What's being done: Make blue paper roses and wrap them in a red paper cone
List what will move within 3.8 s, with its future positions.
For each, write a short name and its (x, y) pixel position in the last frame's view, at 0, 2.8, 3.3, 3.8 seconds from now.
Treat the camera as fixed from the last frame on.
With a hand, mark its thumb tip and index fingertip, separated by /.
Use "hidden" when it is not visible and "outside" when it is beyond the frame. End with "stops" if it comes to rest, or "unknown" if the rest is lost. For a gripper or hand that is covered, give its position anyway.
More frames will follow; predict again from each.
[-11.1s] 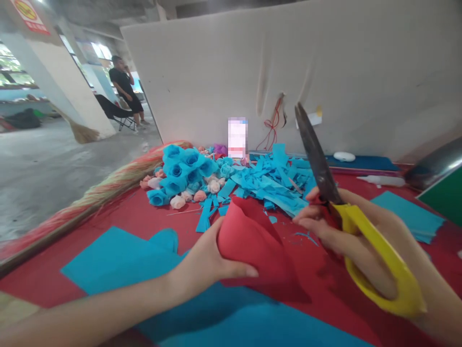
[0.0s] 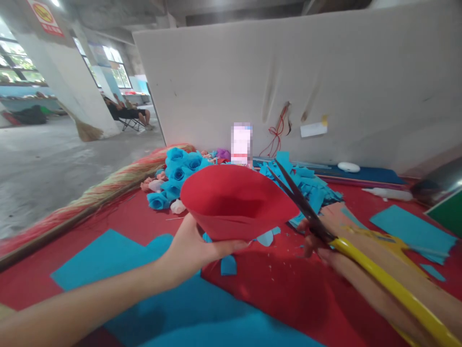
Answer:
red paper cone: (235, 204) (252, 221) (269, 274) (291, 302)
left hand: (249, 239)/(236, 217) (249, 264)/(247, 218) (247, 302)/(258, 223) outside/(271, 238)

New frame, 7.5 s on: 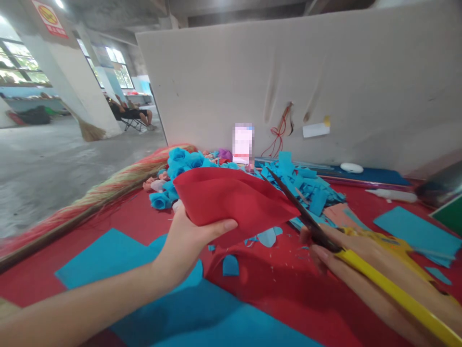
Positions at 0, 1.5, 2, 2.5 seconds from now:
red paper cone: (235, 200) (254, 224) (255, 223) (260, 229)
left hand: (236, 216)/(227, 190) (249, 243)/(240, 214) (248, 242)/(238, 213) (255, 256)/(247, 221)

